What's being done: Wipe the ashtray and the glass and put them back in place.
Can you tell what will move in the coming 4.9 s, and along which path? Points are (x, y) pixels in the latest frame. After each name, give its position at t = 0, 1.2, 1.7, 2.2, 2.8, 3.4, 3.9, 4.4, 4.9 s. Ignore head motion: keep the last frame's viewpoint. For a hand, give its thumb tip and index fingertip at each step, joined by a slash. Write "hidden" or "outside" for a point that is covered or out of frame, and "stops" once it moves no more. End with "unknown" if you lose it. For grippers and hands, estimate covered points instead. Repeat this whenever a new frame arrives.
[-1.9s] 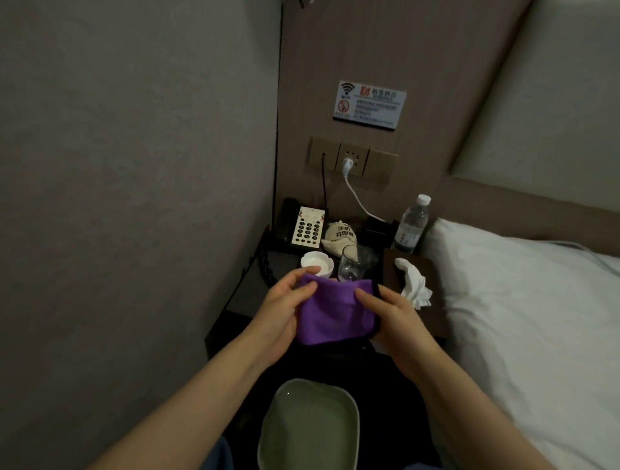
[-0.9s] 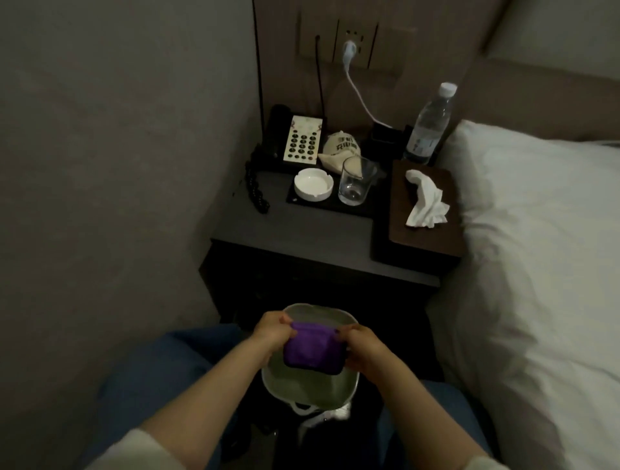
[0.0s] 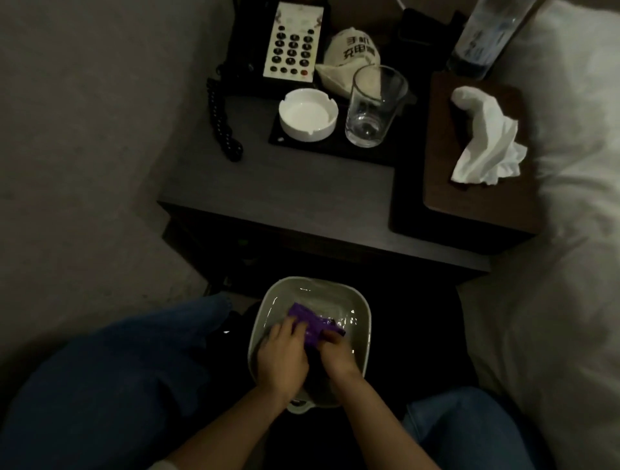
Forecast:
purple cloth: (315, 326) (308, 319) (317, 337) (319, 331) (317, 326) (322, 350) (321, 331) (319, 310) (308, 340)
left hand: (303, 344)/(308, 315) (301, 306)/(308, 296) (305, 358)/(323, 326) (307, 318)/(311, 327) (301, 297)/(323, 317) (332, 350)/(341, 365) (300, 331)/(317, 305) (324, 320)/(310, 304) (311, 308)/(345, 344)
right hand: (313, 349)/(305, 336) (331, 328)/(317, 312) (316, 319)/(316, 321) (332, 332)/(326, 327) (324, 333)/(316, 300) (324, 323)/(309, 302) (319, 345)/(332, 343) (323, 320)/(324, 309) (305, 306)/(304, 280)

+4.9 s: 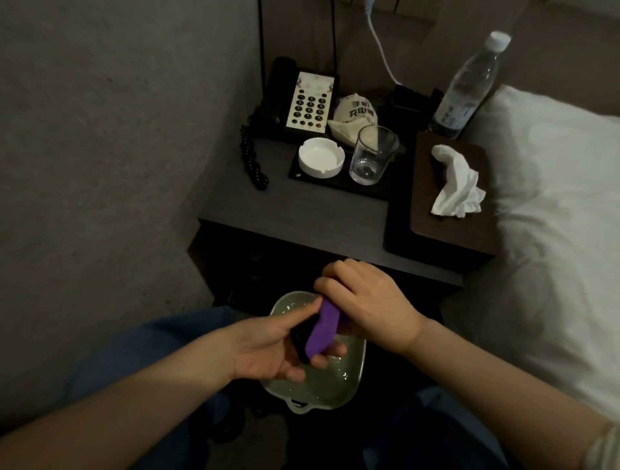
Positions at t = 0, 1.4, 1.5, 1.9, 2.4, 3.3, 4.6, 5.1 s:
purple cloth: (322, 328) (330, 322) (333, 314) (355, 300) (367, 326) (485, 156) (495, 202) (470, 151)
left hand: (326, 300)/(350, 331) (324, 337)/(319, 317) (325, 333)/(325, 311) (344, 300)/(363, 298) (371, 238)/(367, 234) unknown
right hand: (319, 302)/(319, 283) (331, 339)/(335, 307) (337, 340)/(342, 299) (352, 313)/(333, 294) (412, 373)/(351, 271) unknown

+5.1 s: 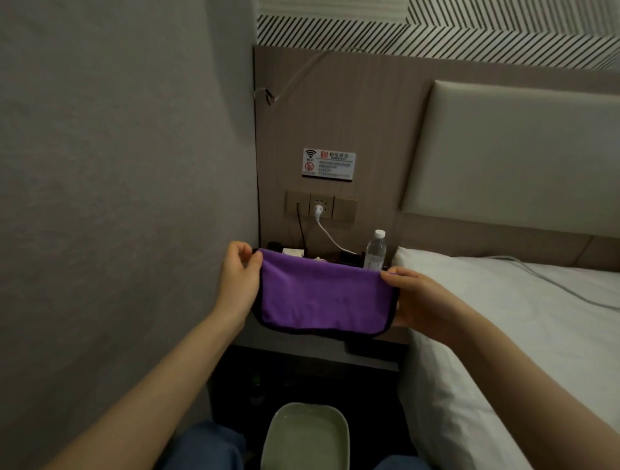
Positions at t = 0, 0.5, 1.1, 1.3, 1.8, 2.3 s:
purple cloth: (325, 295) (337, 305) (293, 330) (280, 333) (284, 321) (282, 324)
left hand: (256, 251)/(255, 254) (307, 264)/(309, 253) (279, 327)/(279, 320) (266, 342)/(270, 324) (274, 328)/(280, 314) (281, 340)/(283, 326)
right hand: (374, 275)/(383, 280) (347, 292)/(341, 281) (302, 336)/(310, 306) (289, 337)/(285, 318) (296, 331)/(291, 318) (289, 350)/(284, 329)

